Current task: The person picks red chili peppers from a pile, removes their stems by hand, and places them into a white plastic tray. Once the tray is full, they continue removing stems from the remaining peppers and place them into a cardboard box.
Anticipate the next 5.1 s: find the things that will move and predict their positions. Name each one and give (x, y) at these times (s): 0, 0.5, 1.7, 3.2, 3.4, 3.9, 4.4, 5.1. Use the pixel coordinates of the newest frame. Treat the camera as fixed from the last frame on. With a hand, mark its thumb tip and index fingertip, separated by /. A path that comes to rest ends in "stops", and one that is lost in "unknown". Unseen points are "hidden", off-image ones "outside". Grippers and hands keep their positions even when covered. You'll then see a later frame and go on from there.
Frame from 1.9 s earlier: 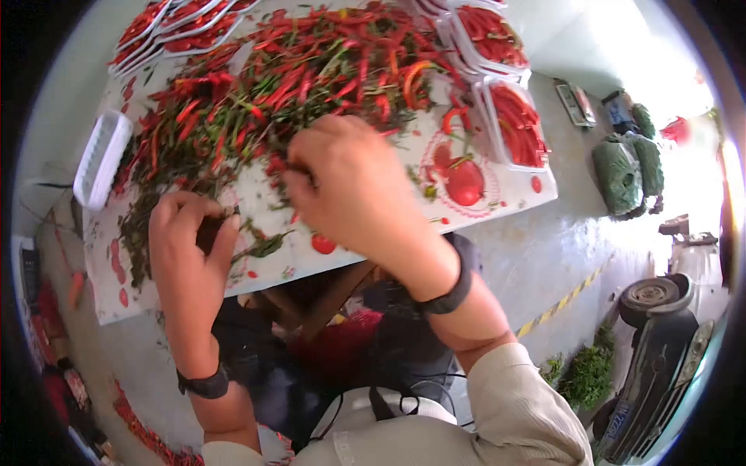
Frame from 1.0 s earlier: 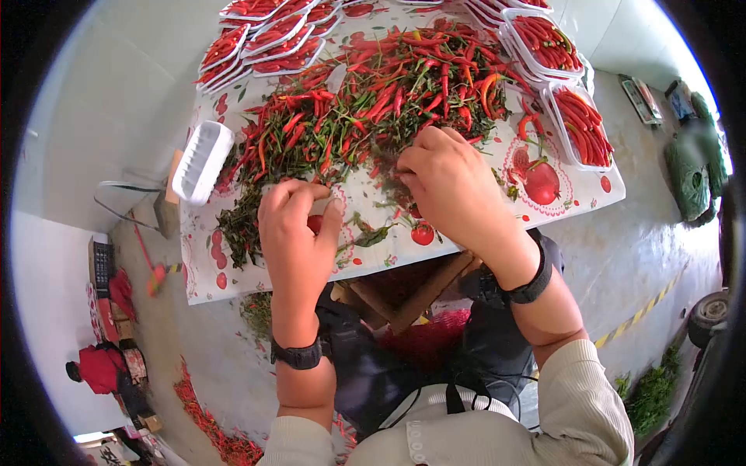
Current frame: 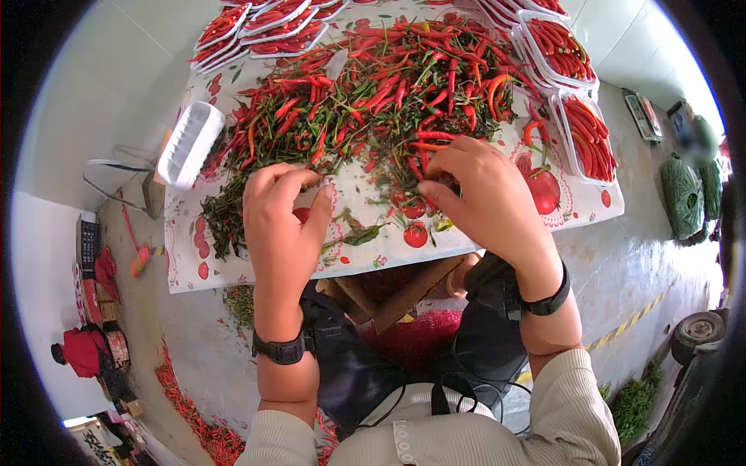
orange-red chili pepper: (319, 151) (319, 151) (319, 151) (354, 176) (355, 179) (371, 187) (383, 193) hidden
left hand: (321, 190)/(308, 180) (313, 193)/(298, 184) (256, 207)/(248, 193) (328, 198)/(321, 197) (332, 201)/(326, 197) (342, 190)/(332, 189) (381, 201)/(368, 184) (376, 207)/(369, 208)
right hand: (433, 185)/(438, 172) (436, 224)/(438, 204) (413, 194)/(410, 180) (386, 179)/(382, 140) (378, 184)/(385, 147) (401, 183)/(395, 165) (403, 193)/(396, 163) (394, 216)/(398, 196)

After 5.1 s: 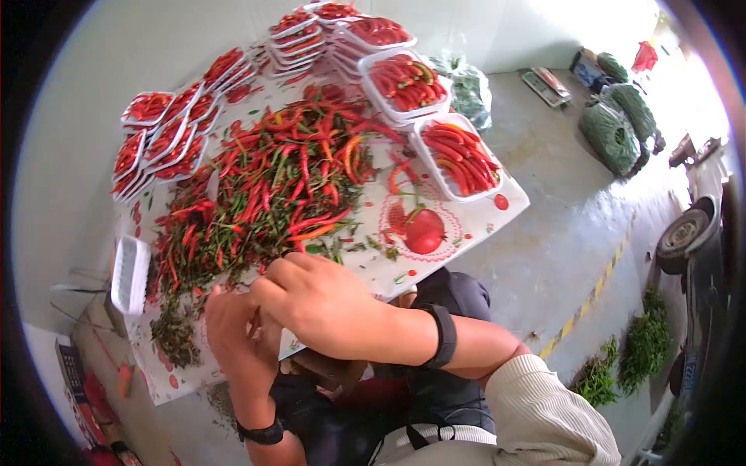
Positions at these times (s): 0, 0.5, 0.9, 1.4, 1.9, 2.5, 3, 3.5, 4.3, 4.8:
curved red chili pepper: (395, 175) (395, 175) (395, 175) (395, 175) (395, 175) (395, 175) (395, 177) (277, 268) (278, 336) (245, 331)
left hand: (268, 305)/(263, 308) (262, 313)/(256, 307) (261, 345)/(258, 342) (281, 383)/(276, 373) (306, 410)/(310, 402) (337, 398)/(329, 371) (314, 359)/(309, 352) (282, 334)/(255, 310) (280, 343)/(270, 334) (253, 330)/(240, 329)
right hand: (278, 311)/(272, 296) (281, 316)/(265, 291) (282, 342)/(257, 314) (301, 377)/(281, 361) (321, 392)/(294, 380) (307, 271)/(291, 259) (408, 193)/(407, 188) (302, 290)/(296, 275) (294, 330)/(285, 322) (280, 296)/(265, 278)

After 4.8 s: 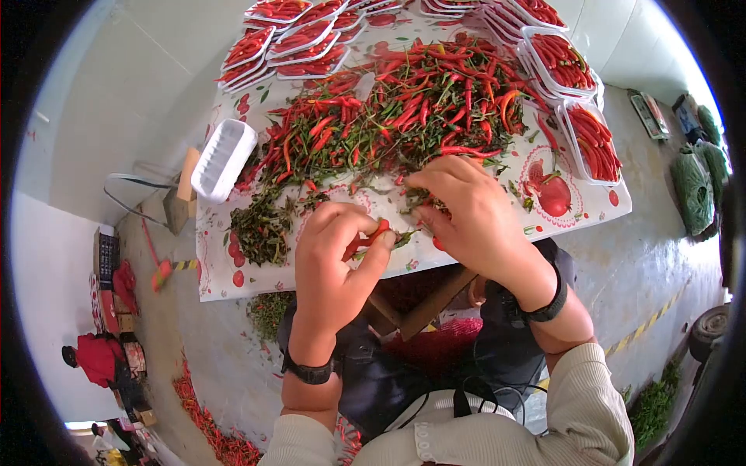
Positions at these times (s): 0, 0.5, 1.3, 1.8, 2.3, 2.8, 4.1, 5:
curved red chili pepper: (371, 235) (399, 298) hidden hidden hidden hidden hidden hidden
curved orange chili pepper: (507, 105) (507, 105) (507, 105) (511, 109) (428, 174) (407, 197) (436, 287) hidden
left hand: (385, 235)/(372, 229) (424, 297)/(413, 280) (431, 266)/(431, 237) (436, 252)/(434, 233) (415, 216)/(397, 189) (400, 202)/(386, 184) (436, 291)/(436, 281) (428, 265)/(428, 235)
right hand: (424, 208)/(418, 184) (519, 118)/(516, 102) (524, 133)/(513, 108) (527, 126)/(521, 107) (455, 170)/(447, 151) (422, 192)/(405, 177) (516, 126)/(512, 119) (515, 119)/(517, 108)

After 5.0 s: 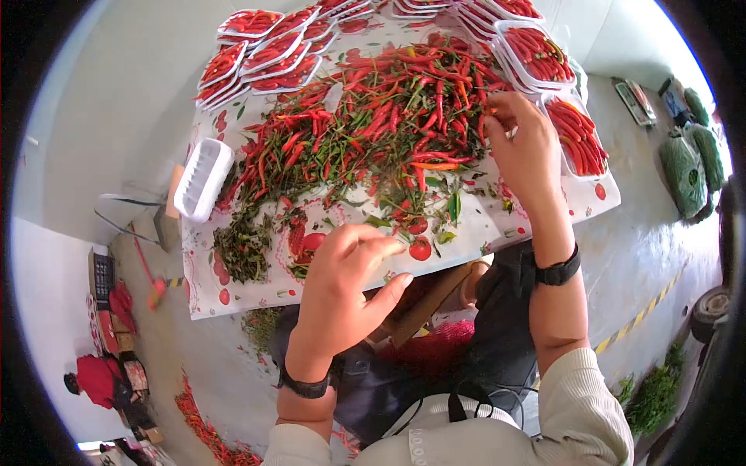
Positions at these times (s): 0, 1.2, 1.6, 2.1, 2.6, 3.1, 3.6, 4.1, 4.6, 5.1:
left hand: (403, 277)/(399, 247) (402, 269)/(399, 244) (398, 266)/(394, 243) (403, 269)/(400, 242) (401, 267)/(396, 244) (361, 249)/(350, 226) (353, 225)/(343, 208) (345, 220)/(336, 211) (375, 227)/(367, 218) (368, 227)/(360, 212)
right hand: (489, 118)/(491, 107) (469, 133)/(470, 125) (475, 126)/(475, 119) (469, 130)/(469, 122) (466, 133)/(461, 119) (496, 127)/(497, 121) (442, 217)/(436, 204) (402, 296)/(393, 286) (465, 156)/(457, 147) (428, 178)/(431, 163)

